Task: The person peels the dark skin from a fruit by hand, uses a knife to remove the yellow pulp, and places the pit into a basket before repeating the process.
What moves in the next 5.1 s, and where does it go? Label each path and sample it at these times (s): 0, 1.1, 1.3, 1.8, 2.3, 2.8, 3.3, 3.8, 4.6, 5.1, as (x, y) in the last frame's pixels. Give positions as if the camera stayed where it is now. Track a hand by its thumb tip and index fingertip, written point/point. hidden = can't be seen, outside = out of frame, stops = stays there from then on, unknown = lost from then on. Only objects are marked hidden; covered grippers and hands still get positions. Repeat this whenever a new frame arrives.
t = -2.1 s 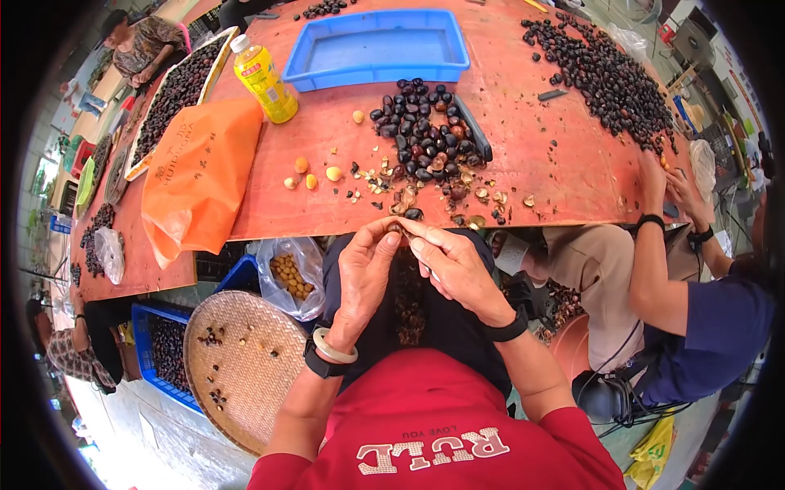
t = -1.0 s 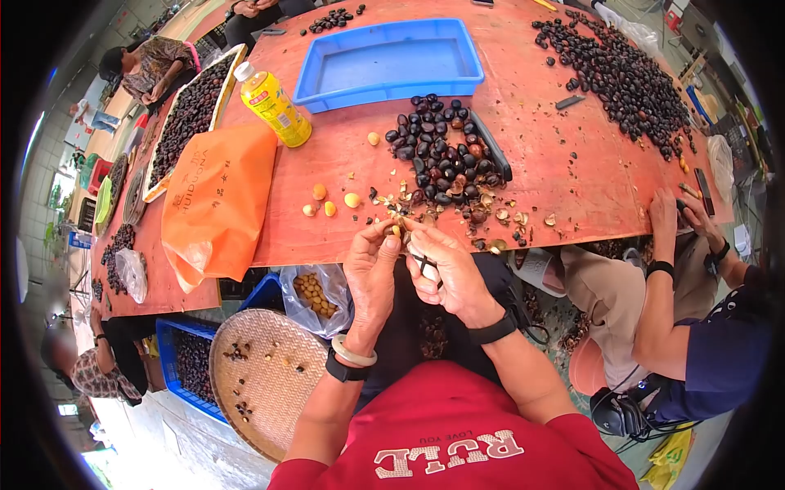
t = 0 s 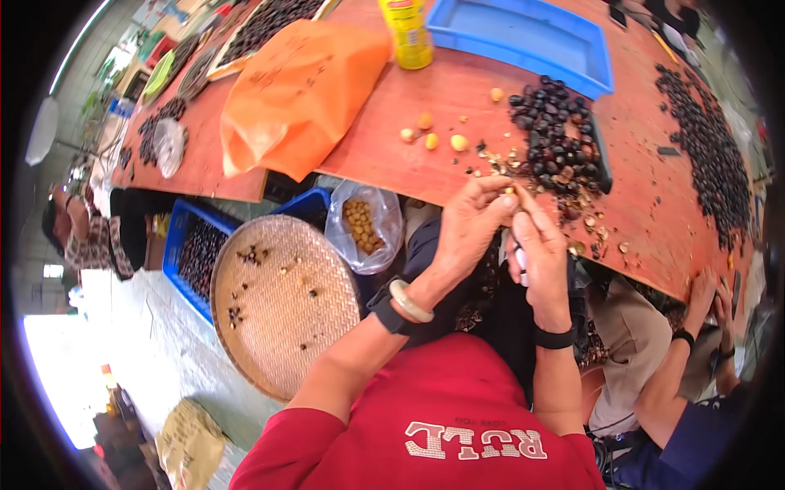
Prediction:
small white-handled knife: (519, 251) (531, 242) (523, 255) (527, 250) (522, 239) (539, 247) (532, 252) (532, 252) (524, 251) (538, 266)
partly peeled yellow fruit: (509, 192) (492, 188) (505, 194) (514, 201) (506, 196) (504, 194) (511, 205) (510, 204) (510, 202) (499, 189)
left hand: (509, 198)/(508, 184) (490, 187)/(502, 172) (498, 194)/(506, 182) (513, 205)/(515, 192) (507, 200)/(505, 189) (501, 194)/(506, 177) (506, 208)/(510, 192) unknown
right hand: (522, 214)/(514, 188) (540, 210)/(530, 187) (531, 224)/(524, 192) (532, 225)/(521, 198) (518, 221)/(514, 191) (553, 212)/(538, 188) (537, 229)/(523, 199) (538, 231)/(524, 203) (531, 220)/(514, 196) (543, 232)/(516, 213)

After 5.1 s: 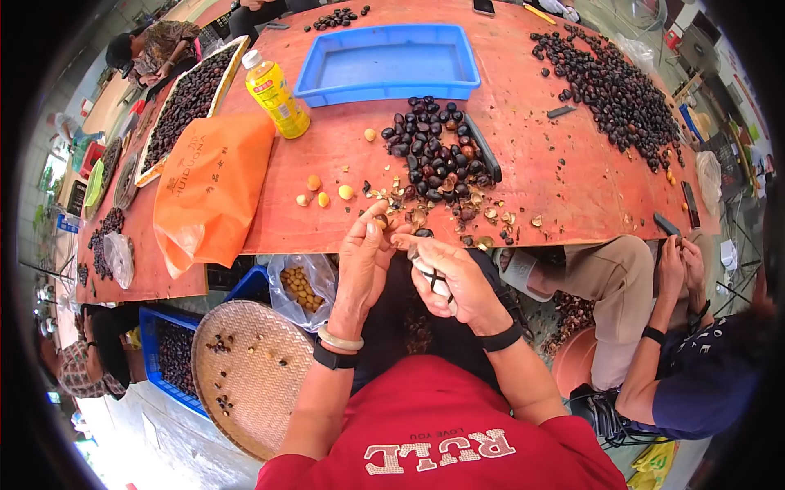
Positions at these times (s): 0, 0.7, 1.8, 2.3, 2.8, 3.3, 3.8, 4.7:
small white-handled knife: (432, 277) (423, 258) (437, 255) (426, 259) (427, 258) (428, 256) (435, 253) (424, 252)
partly peeled yellow fruit: (379, 223) (396, 235) (384, 228) (398, 238) (404, 239) (404, 241) (410, 237) (398, 233)
left hand: (372, 221)/(384, 206) (395, 240)/(398, 223) (381, 232)/(387, 214) (397, 243)/(396, 227) (406, 245)/(401, 228) (405, 246)/(400, 234) (413, 246)/(408, 232) (403, 237)/(396, 226)
right hand: (422, 247)/(397, 238) (418, 253)/(410, 223) (431, 222)/(417, 203) (422, 255)/(409, 224) (423, 251)/(412, 225) (426, 253)/(411, 228) (430, 252)/(418, 227) (420, 243)/(409, 223)

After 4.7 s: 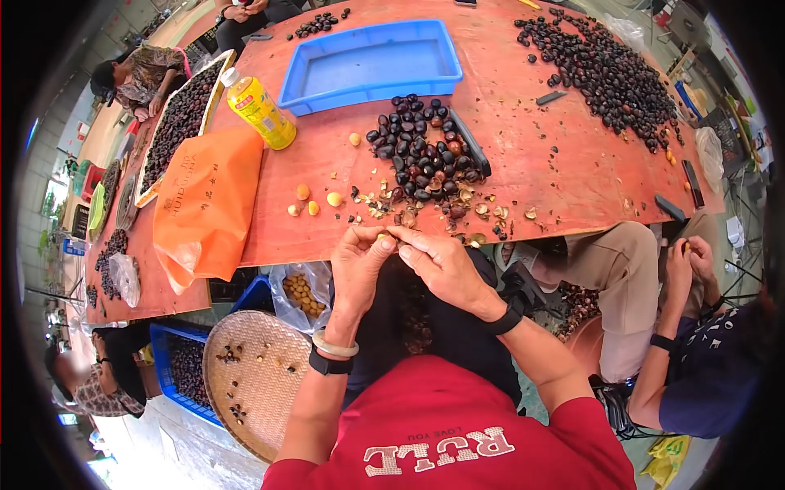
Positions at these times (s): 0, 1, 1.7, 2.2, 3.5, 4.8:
partly peeled yellow fruit: (385, 238) (374, 229) (378, 228) (379, 222) (381, 225) (289, 216)
left hand: (390, 241)/(383, 231) (376, 237)/(368, 222) (383, 236)/(371, 222) (375, 227)/(380, 215) (381, 233)/(377, 215) (292, 217)/(281, 210)
right hand: (406, 247)/(394, 226) (400, 247)/(385, 224) (399, 241)/(386, 220) (403, 229)/(386, 216) (402, 237)/(391, 212) (420, 259)/(411, 240)

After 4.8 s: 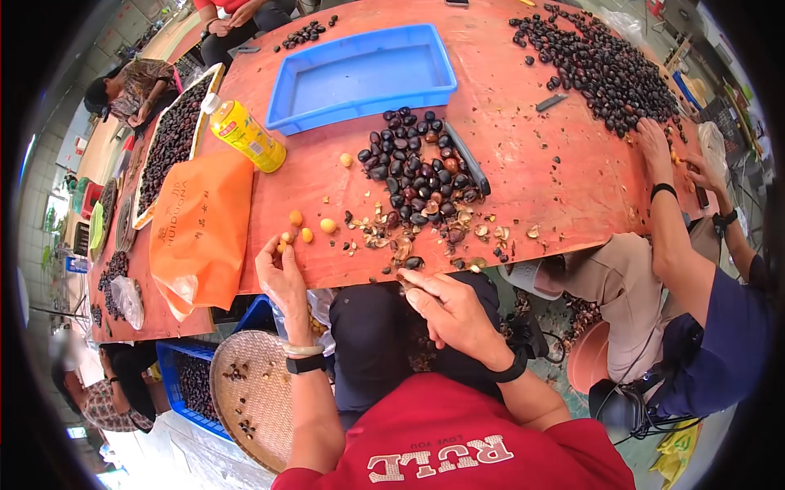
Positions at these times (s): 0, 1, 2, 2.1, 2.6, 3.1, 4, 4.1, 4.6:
small white-handled knife: (416, 295) (432, 311) (420, 293) (420, 293) (417, 294) (424, 293) (410, 279) (411, 280) (427, 299)
small dark-skinned fruit: (413, 262) (413, 262) (387, 247) (387, 247) (383, 249) stops
left hand: (286, 246)/(275, 239) (397, 254)/(399, 234) (376, 253)/(390, 236) (378, 254)/(390, 237) (378, 257)/(387, 237) (368, 257)/(379, 233) (374, 261)/(382, 240) stops
right hand: (416, 294)/(407, 272) (434, 307)/(416, 290) (414, 267)/(401, 242) (412, 267)/(400, 242) (410, 271)/(395, 247) (417, 265)/(404, 247) (403, 282)/(394, 248) (404, 283)/(396, 249) (418, 273)/(405, 246)

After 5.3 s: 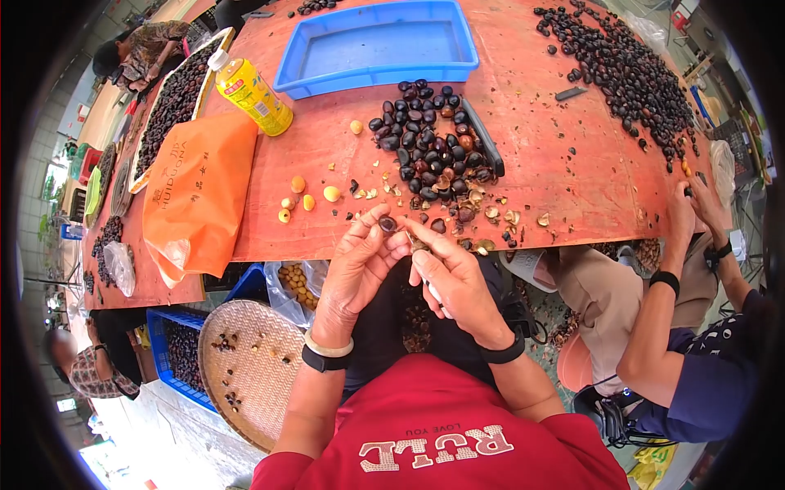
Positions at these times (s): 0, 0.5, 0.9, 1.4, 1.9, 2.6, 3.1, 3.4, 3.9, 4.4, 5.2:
small white-handled knife: (428, 279) (409, 259) (412, 260) (414, 260) (410, 262) (394, 255) (406, 269) (402, 265) (394, 253) (400, 252) (410, 251)
small dark-skinned fruit: (388, 224) (386, 226) (388, 228) (389, 229) (384, 227) (376, 221) (380, 222) (377, 222) (370, 218) (371, 218) (383, 228)
left hand: (372, 227)/(386, 208) (375, 233)/(385, 210) (378, 234)/(387, 213) (385, 236)/(391, 216) (380, 235)/(384, 213) (374, 229)/(379, 210) (372, 227)/(377, 208) (372, 229)/(379, 210) (366, 222)/(371, 205) (365, 221)/(371, 208) (364, 229)/(386, 214)
right hand: (422, 256)/(410, 224) (406, 262)/(400, 222) (408, 260)/(403, 222) (411, 260)/(402, 226) (408, 257)/(399, 223) (391, 251)/(389, 210) (400, 244)/(389, 214) (395, 247)/(385, 217) (387, 240)/(381, 211) (397, 221)/(392, 192) (408, 254)/(398, 218)

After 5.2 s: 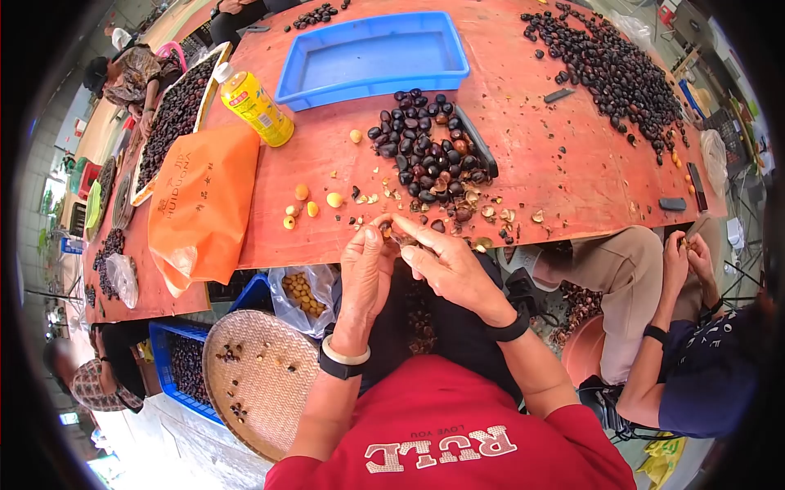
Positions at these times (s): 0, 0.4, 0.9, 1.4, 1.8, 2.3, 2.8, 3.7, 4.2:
small white-handled knife: (412, 249) (414, 249) (416, 246) (410, 248) (427, 250) (412, 261) (419, 263) (420, 259) (421, 272)
left hand: (367, 230)/(388, 216) (378, 229)/(393, 218) (395, 231)/(400, 216) (385, 229)/(388, 210) (378, 226)/(382, 209) (382, 230)/(380, 210) (392, 233)/(384, 216) (378, 226)/(377, 209) (386, 232)/(385, 215)
right hand: (411, 252)/(400, 218) (414, 251)/(402, 217) (412, 242)/(402, 216) (406, 227)/(389, 211) (427, 224)/(397, 215) (411, 244)/(400, 218) (414, 243)/(405, 217) (419, 226)/(399, 210) (412, 242)/(397, 217)

